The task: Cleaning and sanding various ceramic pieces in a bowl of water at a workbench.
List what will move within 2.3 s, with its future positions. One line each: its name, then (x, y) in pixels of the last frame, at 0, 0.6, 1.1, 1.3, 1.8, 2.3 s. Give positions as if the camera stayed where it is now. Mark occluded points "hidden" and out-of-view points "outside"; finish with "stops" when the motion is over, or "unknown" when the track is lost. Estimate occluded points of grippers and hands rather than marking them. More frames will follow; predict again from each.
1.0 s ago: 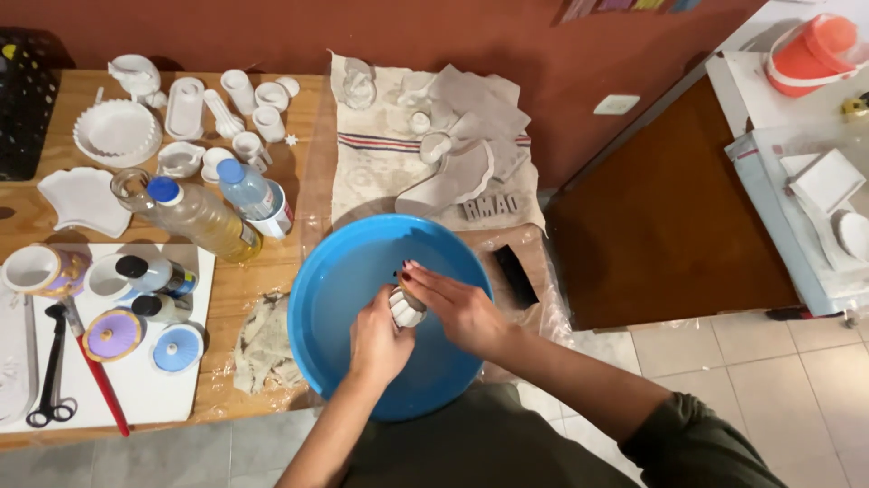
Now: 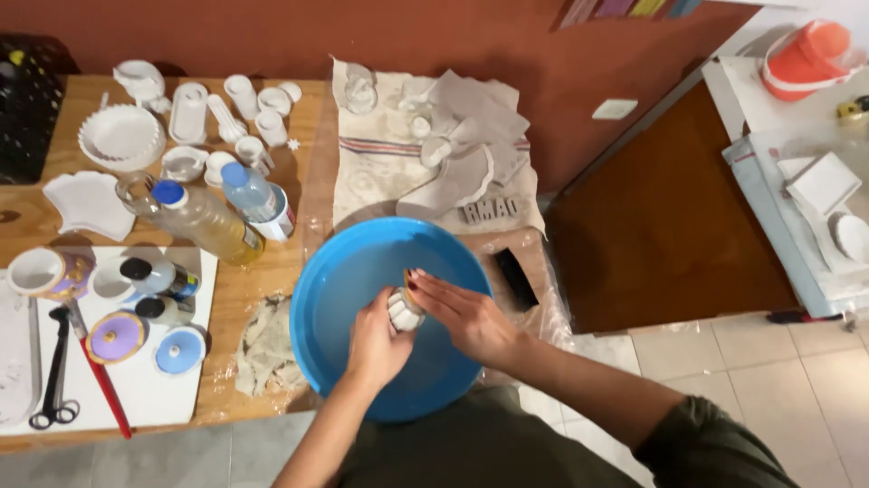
small piece of brown sandpaper: (410, 291) (412, 288) (408, 283) (412, 290) (416, 278) (392, 285)

